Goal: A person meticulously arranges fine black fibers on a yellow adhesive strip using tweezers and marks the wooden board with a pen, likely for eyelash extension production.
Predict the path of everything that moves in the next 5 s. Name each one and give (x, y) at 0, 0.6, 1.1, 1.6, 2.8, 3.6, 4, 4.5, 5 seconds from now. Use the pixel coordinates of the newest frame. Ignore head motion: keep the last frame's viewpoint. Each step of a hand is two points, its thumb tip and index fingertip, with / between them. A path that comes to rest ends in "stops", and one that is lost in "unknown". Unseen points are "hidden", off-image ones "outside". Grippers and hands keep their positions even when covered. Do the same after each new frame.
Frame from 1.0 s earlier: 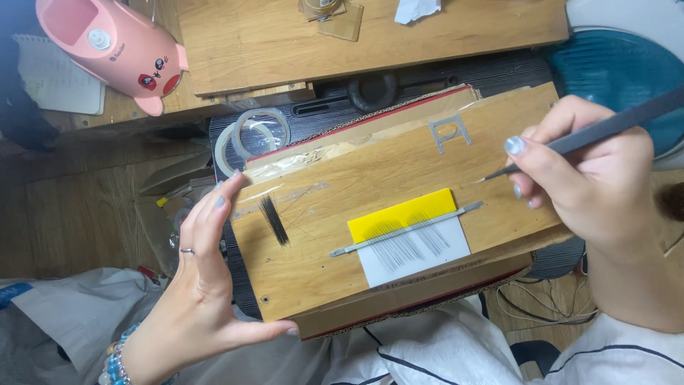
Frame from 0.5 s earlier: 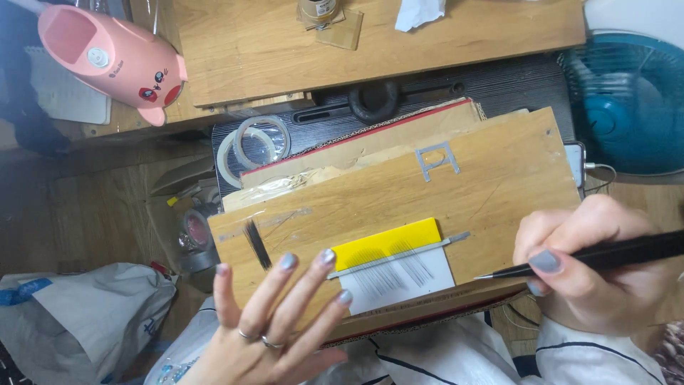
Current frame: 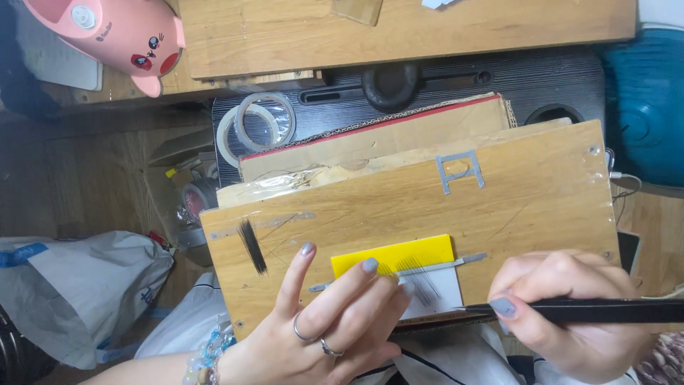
black tweezers: (577, 310) (558, 306) (555, 306) (564, 310) (565, 313) (545, 301) stops
left hand: (404, 346)/(407, 292) (388, 337)/(390, 314) (372, 328)/(385, 327) (395, 318)/(383, 321) (373, 320)/(369, 335) (386, 365)/(343, 329) (388, 365)/(348, 324) (392, 358)/(358, 325) (389, 350)/(372, 324)
right hand: (504, 303)/(511, 306) (492, 292)/(499, 302) (488, 292)/(498, 306) (516, 297)/(527, 309) (512, 300)/(523, 311) (484, 288)/(495, 302) (487, 290)/(502, 297) (487, 285)/(501, 295) (491, 286)/(502, 292)

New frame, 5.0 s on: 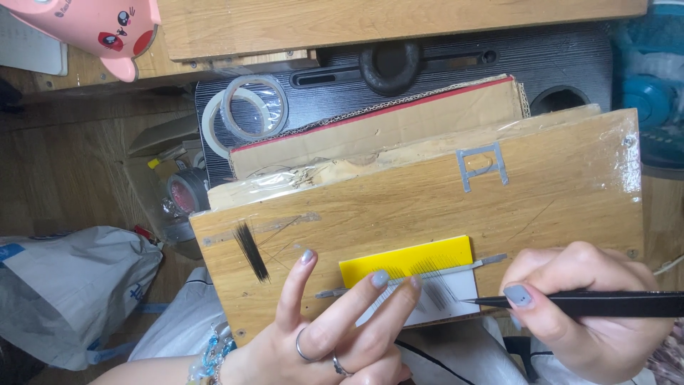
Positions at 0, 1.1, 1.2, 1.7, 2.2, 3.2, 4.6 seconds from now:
black tweezers: (579, 304) (579, 306) (580, 305) (586, 306) (584, 304) (586, 303) (601, 298)
left hand: (412, 365)/(392, 336) (405, 321)/(396, 337) (401, 321)/(395, 339) (399, 379)/(383, 365) (398, 373)/(385, 363) (408, 379)/(384, 368) (399, 377)/(377, 371)
right hand: (519, 290)/(529, 296) (514, 291)/(524, 296) (514, 290)/(524, 298) (509, 286)/(519, 281) (504, 283)/(510, 275) (514, 281)/(522, 275) (533, 274)/(532, 285)

